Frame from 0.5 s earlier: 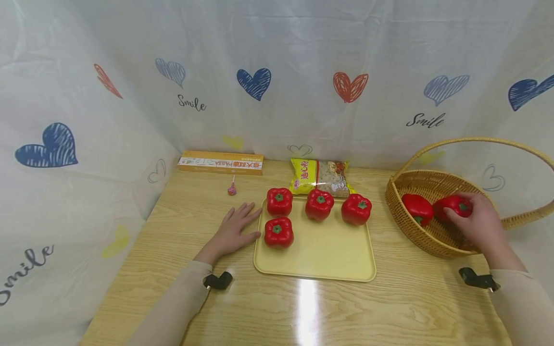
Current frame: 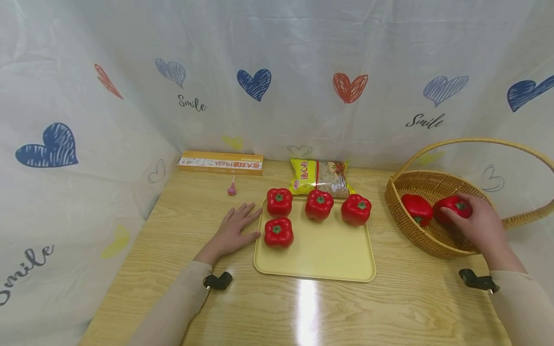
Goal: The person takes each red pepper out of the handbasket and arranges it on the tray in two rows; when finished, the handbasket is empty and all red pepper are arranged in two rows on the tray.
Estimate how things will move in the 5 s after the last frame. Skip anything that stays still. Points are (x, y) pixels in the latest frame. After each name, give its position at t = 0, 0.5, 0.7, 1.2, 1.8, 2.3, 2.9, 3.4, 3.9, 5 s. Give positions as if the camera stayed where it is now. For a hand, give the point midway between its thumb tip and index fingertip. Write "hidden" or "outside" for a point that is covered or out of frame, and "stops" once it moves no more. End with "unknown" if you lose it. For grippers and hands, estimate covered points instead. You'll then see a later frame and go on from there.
red bell pepper: (452, 210) (451, 209) (452, 210) (453, 210) (457, 209) (456, 209) (449, 213) (437, 218) (420, 225) (371, 238)
right hand: (453, 202) (451, 202) (452, 202) (454, 203) (455, 202) (454, 201) (445, 208) (433, 214) (412, 222) (362, 238)

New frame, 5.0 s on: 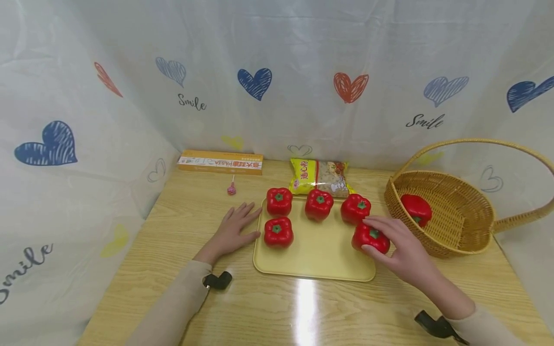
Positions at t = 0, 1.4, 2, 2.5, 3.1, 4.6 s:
red bell pepper: (370, 237) (329, 236) (321, 237) stops
right hand: (362, 238) (318, 237) (310, 238) (308, 239) (308, 239) (337, 234)

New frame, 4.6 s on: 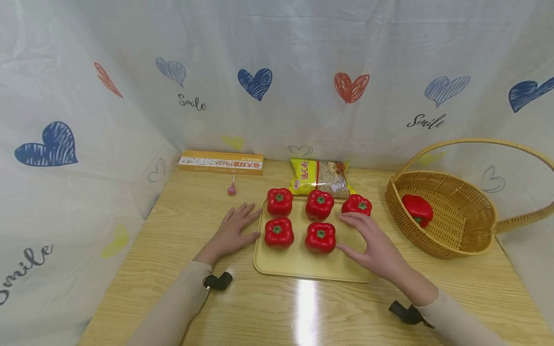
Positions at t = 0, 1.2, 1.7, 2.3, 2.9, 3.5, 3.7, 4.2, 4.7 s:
red bell pepper: (417, 210) (417, 210) (417, 210) (417, 207) (421, 205) (422, 206) (423, 207) stops
right hand: (338, 234) (392, 217) (410, 209) (414, 204) (420, 206) (425, 208) (427, 208) (431, 204) (430, 199)

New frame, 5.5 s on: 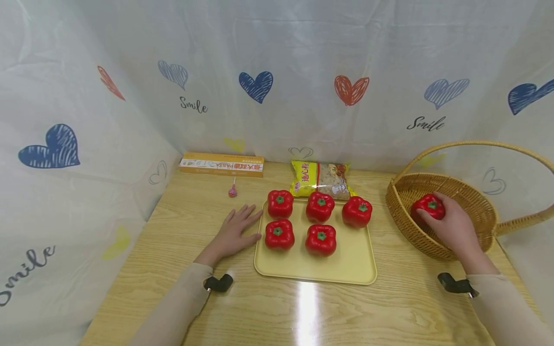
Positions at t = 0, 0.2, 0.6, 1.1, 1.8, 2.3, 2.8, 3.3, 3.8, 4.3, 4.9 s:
red bell pepper: (428, 209) (428, 208) (428, 209) (427, 209) (431, 208) (432, 208) (433, 210) (425, 216) (404, 230) (388, 237) (370, 240)
right hand: (429, 202) (429, 202) (428, 202) (428, 202) (430, 201) (431, 201) (432, 203) (423, 211) (400, 226) (382, 235) (364, 240)

